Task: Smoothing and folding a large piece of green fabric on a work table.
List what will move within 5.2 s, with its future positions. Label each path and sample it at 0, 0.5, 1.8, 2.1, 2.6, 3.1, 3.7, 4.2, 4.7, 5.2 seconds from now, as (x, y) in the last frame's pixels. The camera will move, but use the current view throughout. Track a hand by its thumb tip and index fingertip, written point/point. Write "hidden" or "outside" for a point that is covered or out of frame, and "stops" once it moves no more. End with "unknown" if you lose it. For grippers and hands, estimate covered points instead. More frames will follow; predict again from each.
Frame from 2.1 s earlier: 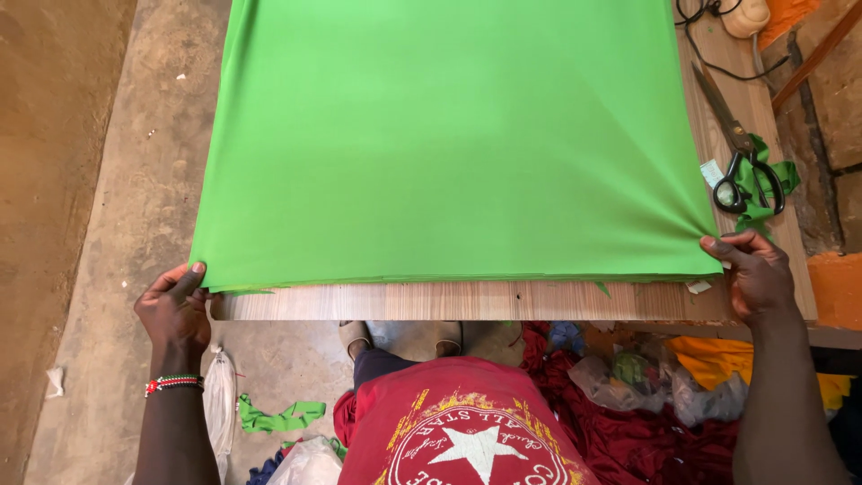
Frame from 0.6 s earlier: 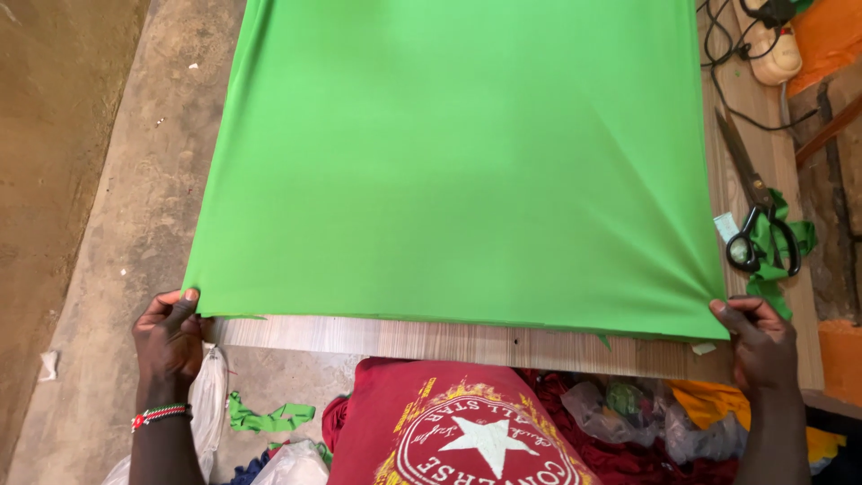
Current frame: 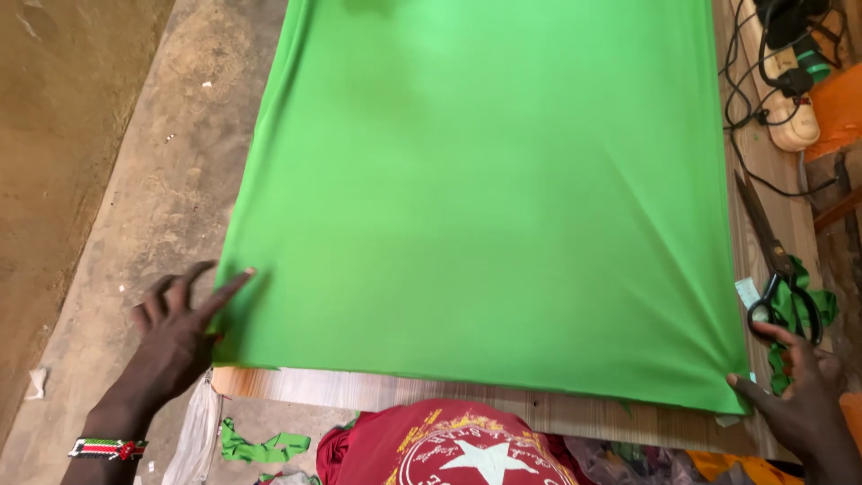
large green fabric sheet: (492, 195) (484, 163) stops
left hand: (212, 333)/(246, 274) (181, 336)/(279, 288) (512, 204)/(505, 164) (515, 205)/(507, 165) (517, 207)/(510, 165) (518, 210)/(511, 167) (515, 210)/(510, 168) (537, 215)/(531, 175) (721, 306)/(745, 265) (718, 302)/(739, 259)
right hand: (732, 377)/(752, 330) (561, 292)/(564, 246) (532, 233)/(540, 210) (640, 210)/(674, 182) (600, 244)/(643, 209) (661, 314)/(717, 287) (668, 322)/(733, 297) (674, 326)/(743, 302) (673, 328)/(744, 302) (685, 315)/(729, 287)

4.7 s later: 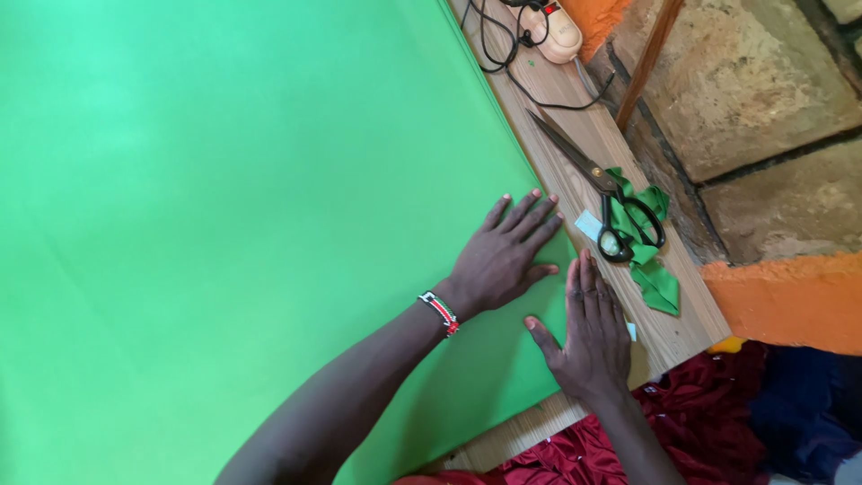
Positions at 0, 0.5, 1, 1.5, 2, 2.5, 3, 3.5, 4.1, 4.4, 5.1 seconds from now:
left hand: (559, 272)/(561, 218) (554, 270)/(555, 213) (542, 271)/(538, 242) (553, 256)/(544, 213) (471, 262)/(468, 231) (100, 459)/(30, 451) outside outside outside outside outside
right hand: (527, 321)/(574, 260) (531, 302)/(559, 246) (414, 180)/(430, 127) (444, 139)/(468, 77) (439, 138)/(460, 79) (436, 146)/(456, 92) (327, 264)/(332, 202) (340, 390)/(351, 317) (333, 395)/(346, 319) (331, 397)/(346, 319) (340, 390)/(353, 315)

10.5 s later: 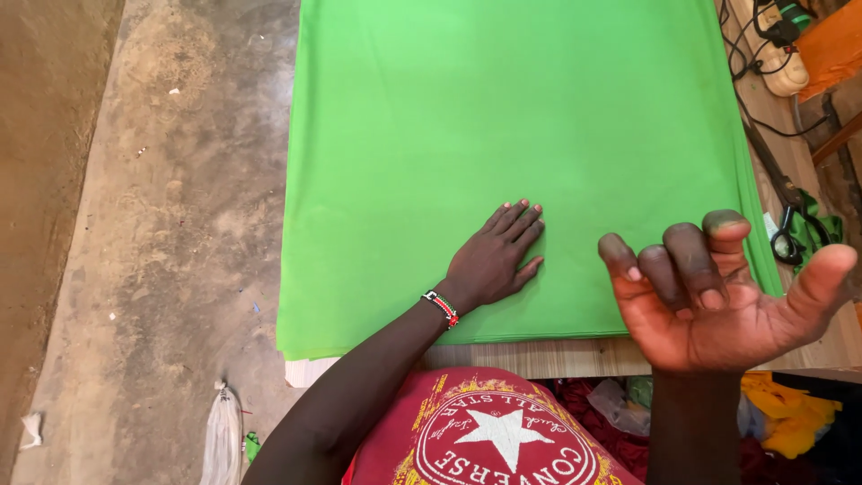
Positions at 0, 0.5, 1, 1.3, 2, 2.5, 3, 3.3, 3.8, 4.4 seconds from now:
right hand: (838, 254)/(725, 232) (787, 243)/(707, 234) (673, 270)/(699, 208) (662, 281)/(685, 212) (665, 254)/(672, 202) (549, 219)/(564, 200) (580, 290)/(582, 283) (601, 292)/(605, 284) (576, 251)/(617, 217) (572, 253)/(615, 217)

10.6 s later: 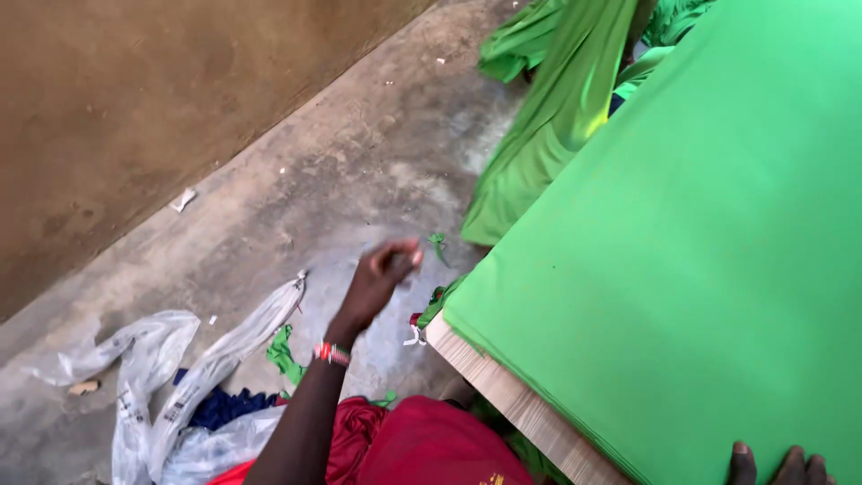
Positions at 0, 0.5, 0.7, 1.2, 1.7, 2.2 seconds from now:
long bunched green fabric: (559, 108) (559, 108) (559, 108) (381, 76) (376, 166) (410, 182)
left hand: (422, 257)/(418, 247) (305, 363)/(305, 381) (272, 316)/(281, 321) (245, 131)/(242, 60) (268, 225)/(268, 219) (284, 231)/(296, 236)
right hand: (739, 459)/(784, 449) (433, 336)/(475, 289) (397, 326)/(424, 278) (330, 91)/(370, 100) (340, 216)/(330, 231) (359, 278)/(366, 281)

